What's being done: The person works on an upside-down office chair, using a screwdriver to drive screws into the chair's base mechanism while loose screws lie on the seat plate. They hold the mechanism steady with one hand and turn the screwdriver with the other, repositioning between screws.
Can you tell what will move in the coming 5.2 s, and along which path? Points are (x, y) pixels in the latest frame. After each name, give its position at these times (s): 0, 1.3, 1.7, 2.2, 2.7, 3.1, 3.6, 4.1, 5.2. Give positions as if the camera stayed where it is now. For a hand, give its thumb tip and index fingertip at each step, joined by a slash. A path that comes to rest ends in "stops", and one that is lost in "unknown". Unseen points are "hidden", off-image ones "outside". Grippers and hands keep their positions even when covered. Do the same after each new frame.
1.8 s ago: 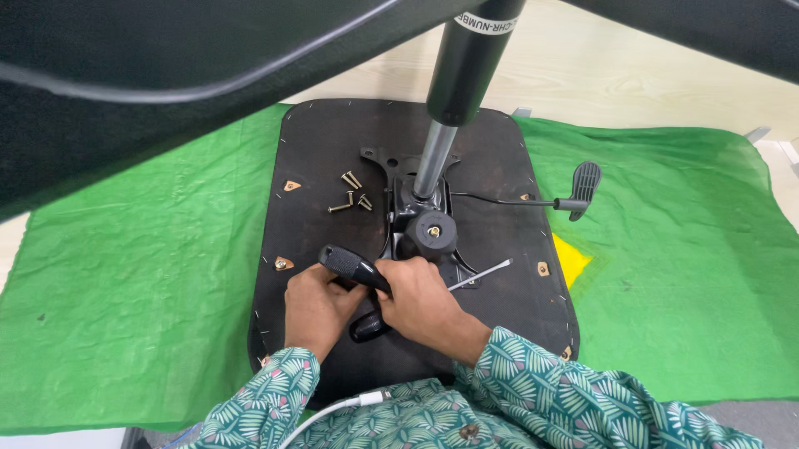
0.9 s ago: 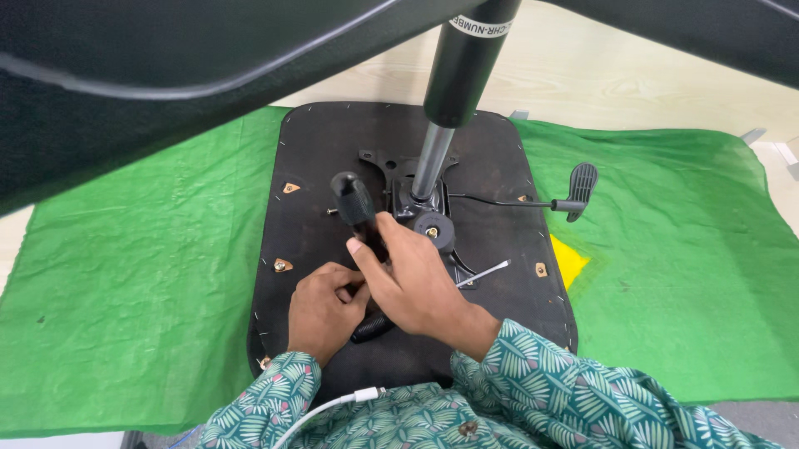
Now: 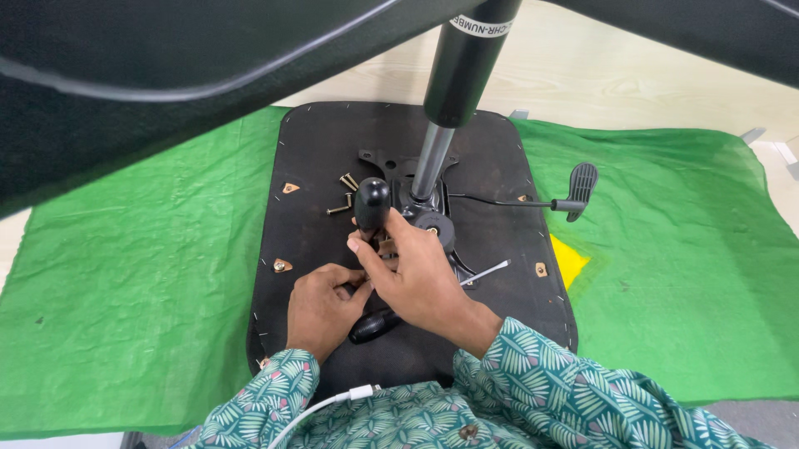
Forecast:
black-handled screwdriver: (371, 218) (374, 237) (360, 219) (372, 210) (361, 267) (361, 268) (365, 255) (370, 235) (368, 216)
right hand: (353, 245)/(359, 227) (345, 257)/(374, 242) (351, 254)/(360, 229) (364, 231)/(379, 239) (376, 288)/(376, 279) (379, 292)/(375, 283) (364, 277)/(380, 281) (343, 251)/(352, 232) (359, 251)/(365, 230)

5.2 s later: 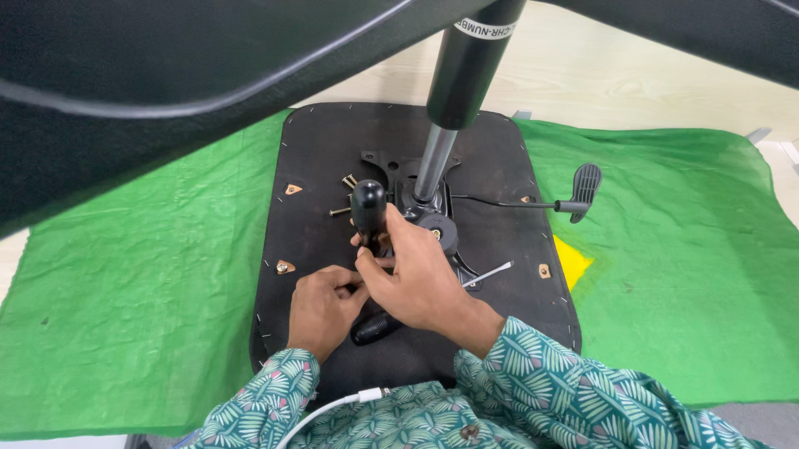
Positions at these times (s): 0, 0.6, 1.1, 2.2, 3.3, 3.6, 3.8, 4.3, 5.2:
black-handled screwdriver: (368, 218) (373, 226) (375, 242) (362, 255) (371, 224) (376, 224) (370, 221) (360, 224) (374, 218)
right hand: (359, 254)/(366, 232) (345, 250)/(367, 222) (341, 255)/(378, 249) (357, 272)/(376, 281) (353, 247)/(360, 235) (361, 249)/(359, 229) (359, 252)/(361, 231) (348, 255)/(359, 237) (351, 246)/(370, 233)

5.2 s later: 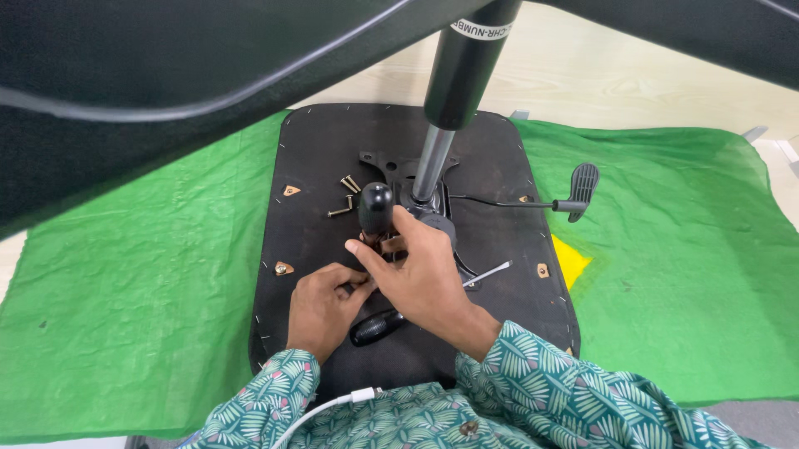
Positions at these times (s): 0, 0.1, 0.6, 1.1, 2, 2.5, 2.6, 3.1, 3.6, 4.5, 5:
black-handled screwdriver: (375, 218) (373, 221) (372, 249) (362, 232) (383, 220) (351, 211) (337, 210) (253, 217) (238, 234) (238, 227) (236, 219)
left hand: (371, 287)/(364, 282) (370, 286)/(364, 280) (372, 287)/(360, 283) (369, 289)/(361, 286) (372, 290)/(368, 279) (321, 284)/(314, 272) (302, 287)/(295, 272) (251, 285)/(245, 275) (251, 279)/(249, 272) (261, 276)/(256, 273) (258, 276)/(252, 273)
right hand: (352, 246)/(371, 233) (353, 249)/(367, 235) (340, 271)/(392, 258) (356, 263)/(352, 241) (363, 240)/(371, 229) (323, 236)/(333, 218) (311, 238)/(319, 216) (221, 244)/(236, 222) (213, 257)/(223, 237) (212, 256)/(226, 232) (212, 253)/(233, 218)

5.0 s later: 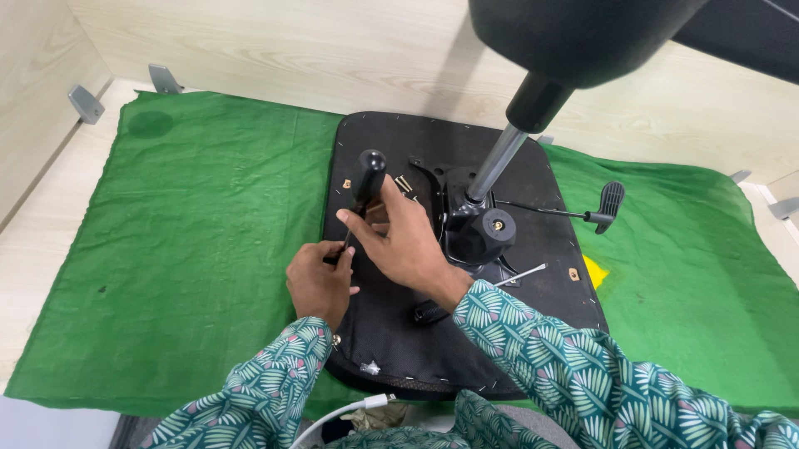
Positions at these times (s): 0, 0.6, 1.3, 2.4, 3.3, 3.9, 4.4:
black-handled screwdriver: (366, 188) (357, 184) (351, 189) (367, 198) (363, 219) (370, 166) (367, 177)
right hand: (345, 217)/(359, 189) (343, 213)/(347, 196) (337, 220)/(338, 198) (351, 221)/(376, 230) (355, 236)/(371, 244) (346, 186)/(359, 187) (345, 198)/(357, 190)

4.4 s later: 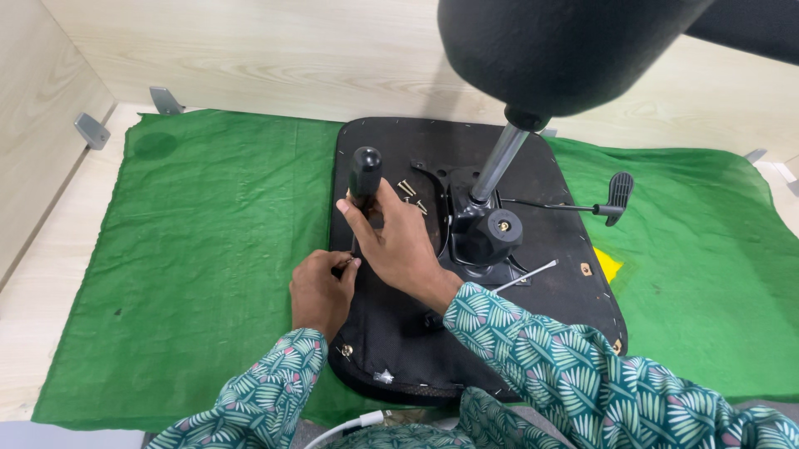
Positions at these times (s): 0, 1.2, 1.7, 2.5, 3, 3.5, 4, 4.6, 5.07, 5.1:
black-handled screwdriver: (363, 186) (354, 195) (357, 208) (354, 195) (368, 224) (363, 240) (369, 168) (359, 188) (348, 208) (351, 210)
right hand: (343, 207)/(355, 199) (342, 221)/(341, 204) (329, 230)/(355, 213) (337, 223)/(356, 219) (362, 246)/(375, 248) (365, 263)/(374, 267) (351, 189)/(361, 194) (342, 213)/(350, 204) (326, 230)/(357, 222) (326, 231)/(357, 222)

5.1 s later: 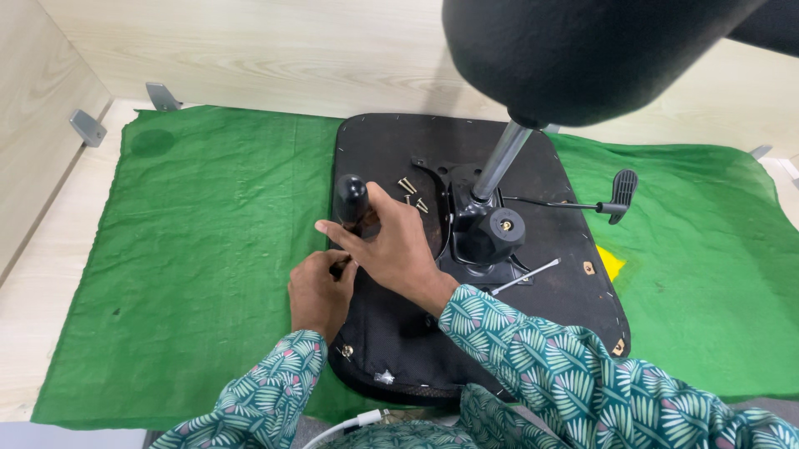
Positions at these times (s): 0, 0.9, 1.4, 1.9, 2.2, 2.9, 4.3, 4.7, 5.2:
black-handled screwdriver: (350, 208) (364, 233) (370, 194) (366, 180) (357, 188) (356, 203) (369, 223) (363, 238) (365, 238)
right hand: (324, 230)/(356, 221) (367, 255)/(365, 252) (361, 208)/(370, 220) (342, 199)/(354, 196) (338, 213)/(351, 206) (326, 227)/(357, 219) (366, 253)/(369, 248) (366, 262)/(376, 257) (366, 260)/(373, 257)

